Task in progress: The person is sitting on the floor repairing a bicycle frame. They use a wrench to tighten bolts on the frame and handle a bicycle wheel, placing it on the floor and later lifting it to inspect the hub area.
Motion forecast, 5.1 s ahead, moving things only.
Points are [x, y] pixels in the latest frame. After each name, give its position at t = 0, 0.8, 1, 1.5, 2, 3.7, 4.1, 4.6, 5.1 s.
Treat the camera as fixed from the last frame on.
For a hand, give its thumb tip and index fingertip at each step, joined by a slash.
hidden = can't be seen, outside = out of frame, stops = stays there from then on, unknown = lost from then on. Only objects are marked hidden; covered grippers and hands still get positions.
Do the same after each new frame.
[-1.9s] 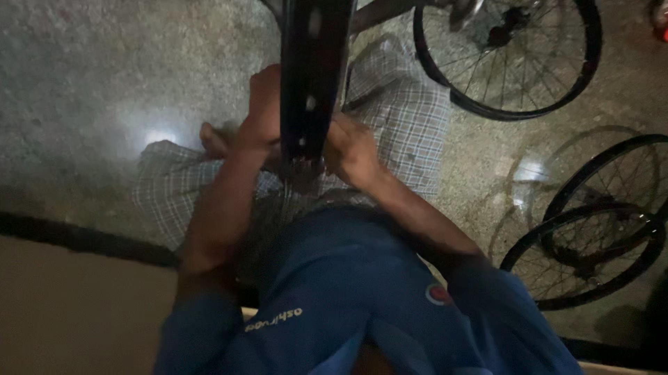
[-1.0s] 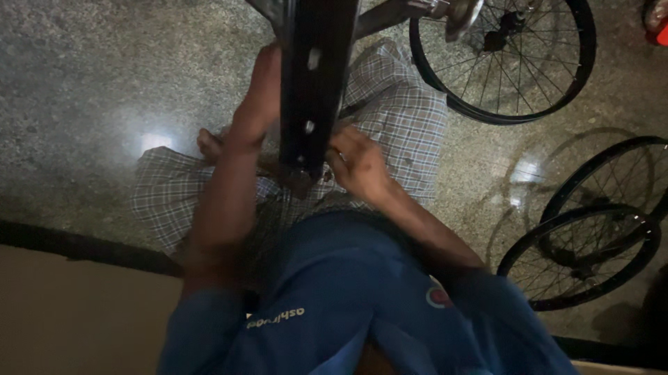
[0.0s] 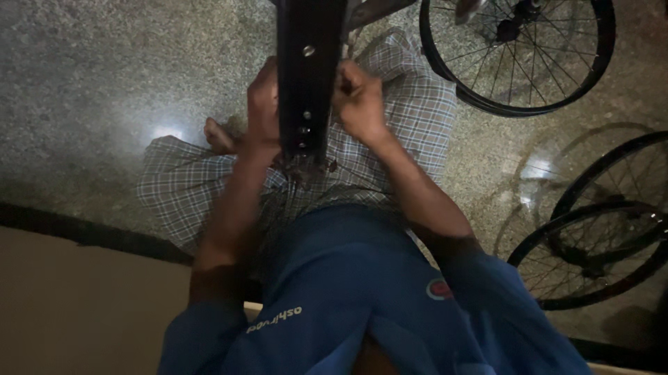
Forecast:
black bicycle wheel with bare rim: [309, 77] [319, 79] [320, 81] [319, 80] [330, 74] hidden [345, 73] stops
left hand: [309, 89]/[304, 71] [320, 92]/[310, 90] [286, 127]/[299, 123] [323, 103]/[312, 92] [316, 125]/[312, 106] unknown
right hand: [331, 79]/[326, 77] [331, 125]/[322, 112] [312, 153]/[313, 144] [329, 132]/[324, 111] [331, 156]/[322, 136] [371, 70]/[357, 65] [375, 65]/[359, 67] [360, 67]/[355, 57] [361, 63]/[352, 62]

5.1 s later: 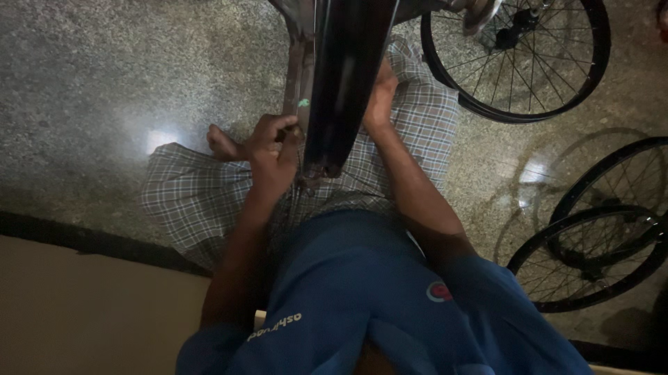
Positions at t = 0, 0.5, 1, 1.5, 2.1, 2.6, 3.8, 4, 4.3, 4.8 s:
black bicycle wheel with bare rim: [345, 85] [345, 86] [344, 87] [348, 88] [347, 86] [347, 87] [314, 78] [322, 80] [332, 78] [336, 77]
left hand: [297, 128]/[295, 118] [303, 130]/[300, 102] [313, 132]/[301, 100] [317, 131]/[301, 102] [322, 132]/[307, 106] [313, 168]/[305, 162] [301, 84]/[313, 78] [301, 77]/[313, 81] [314, 84]/[316, 88] [317, 98]/[325, 86]
right hand: [362, 69]/[353, 68] [366, 75]/[356, 63] [363, 71]/[357, 63] [370, 74]/[360, 72] [370, 70]/[356, 69] [362, 74]/[356, 71] [322, 93]/[318, 84] [323, 89]/[320, 89] [333, 96]/[326, 95] [334, 105]/[328, 98]

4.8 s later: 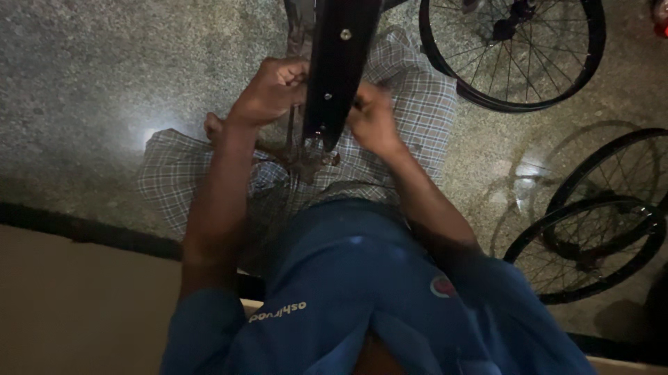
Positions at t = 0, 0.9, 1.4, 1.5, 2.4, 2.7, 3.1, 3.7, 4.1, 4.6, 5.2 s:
black bicycle wheel with bare rim: [337, 73] [324, 72] [319, 69] [315, 70] [339, 74] [347, 76] [347, 79] [339, 76] [338, 79] [350, 81] [339, 78]
left hand: [318, 93]/[326, 81] [320, 68]/[314, 39] [325, 84]/[320, 60] [315, 77]/[314, 59] [332, 89]/[320, 88] [315, 120]/[305, 125] [329, 87]/[316, 78] [302, 32]/[299, 16] [282, 78]/[293, 53] [268, 95]/[276, 99] [260, 111]/[267, 115]
right hand: [335, 101]/[329, 93] [345, 79]/[341, 70] [345, 70]/[331, 67] [341, 74]/[330, 70] [329, 121]/[325, 107] [330, 149]/[323, 136] [334, 124]/[331, 119] [332, 100]/[333, 94] [406, 73]/[387, 47] [365, 75]/[363, 71] [353, 57]/[356, 58]

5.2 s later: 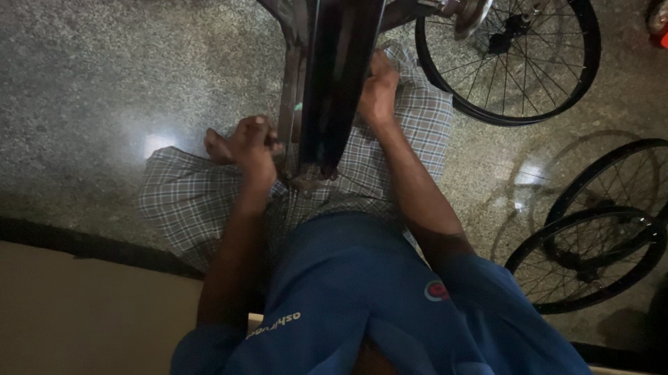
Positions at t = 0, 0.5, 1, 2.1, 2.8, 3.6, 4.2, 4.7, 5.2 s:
left hand: [259, 117]/[265, 122] [280, 122]/[280, 123] [302, 130]/[300, 115] [314, 133]/[304, 106] [310, 135]/[301, 107] [321, 136]/[313, 114] [312, 171]/[301, 158] [338, 102]/[337, 3] [278, 96]/[287, 112]
right hand: [351, 65]/[354, 66] [372, 82]/[355, 75] [356, 62]/[354, 66] [356, 64]/[355, 59] [363, 67]/[353, 61] [362, 66]/[356, 58] [360, 65]/[356, 69] [354, 56]/[359, 61] [361, 57]/[357, 53]

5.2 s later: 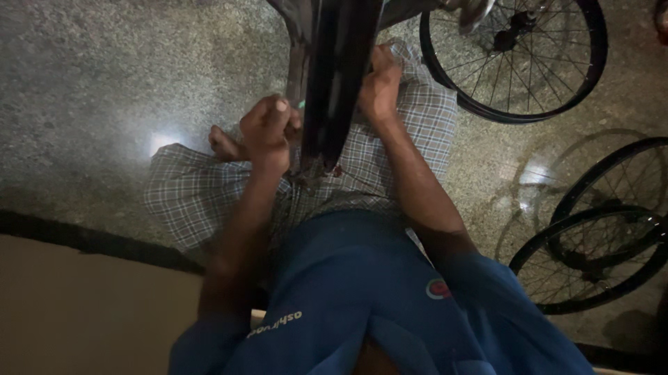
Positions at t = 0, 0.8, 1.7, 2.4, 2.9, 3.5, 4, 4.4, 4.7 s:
black bicycle wheel with bare rim: [337, 83] [334, 84] [340, 83] [343, 83] [341, 85] [316, 85] [307, 80] [312, 76] [315, 80]
left hand: [279, 99]/[289, 115] [316, 135]/[313, 116] [311, 126]/[302, 101] [317, 130]/[305, 104] [310, 164]/[308, 158] [284, 159]/[289, 160] [310, 71]/[310, 63] [323, 63]/[320, 51] [330, 75]/[325, 65]
right hand: [362, 59]/[359, 55] [363, 59]/[359, 67] [372, 70]/[358, 67] [379, 73]/[357, 58] [372, 68]/[357, 65] [357, 60]/[365, 52] [338, 63]/[333, 56] [323, 68]/[320, 63] [340, 82]/[333, 81]

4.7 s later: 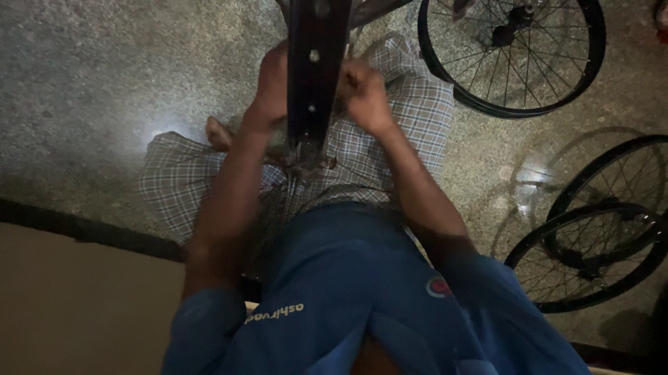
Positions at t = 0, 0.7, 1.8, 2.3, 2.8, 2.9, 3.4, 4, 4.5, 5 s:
left hand: [329, 70]/[324, 60] [307, 113]/[316, 100] [306, 62]/[317, 49] [319, 92]/[311, 72] [309, 96]/[315, 85] [312, 96]/[315, 87] [313, 83]/[298, 85] [293, 75]/[296, 74] [303, 74]/[304, 70] [325, 73]/[312, 71]
right hand: [339, 77]/[332, 77] [319, 140]/[312, 129] [352, 77]/[347, 50] [326, 84]/[315, 81] [314, 106]/[313, 89] [317, 108]/[315, 92] [326, 100]/[313, 90] [336, 66]/[333, 55] [326, 80]/[322, 88] [334, 104]/[327, 92]

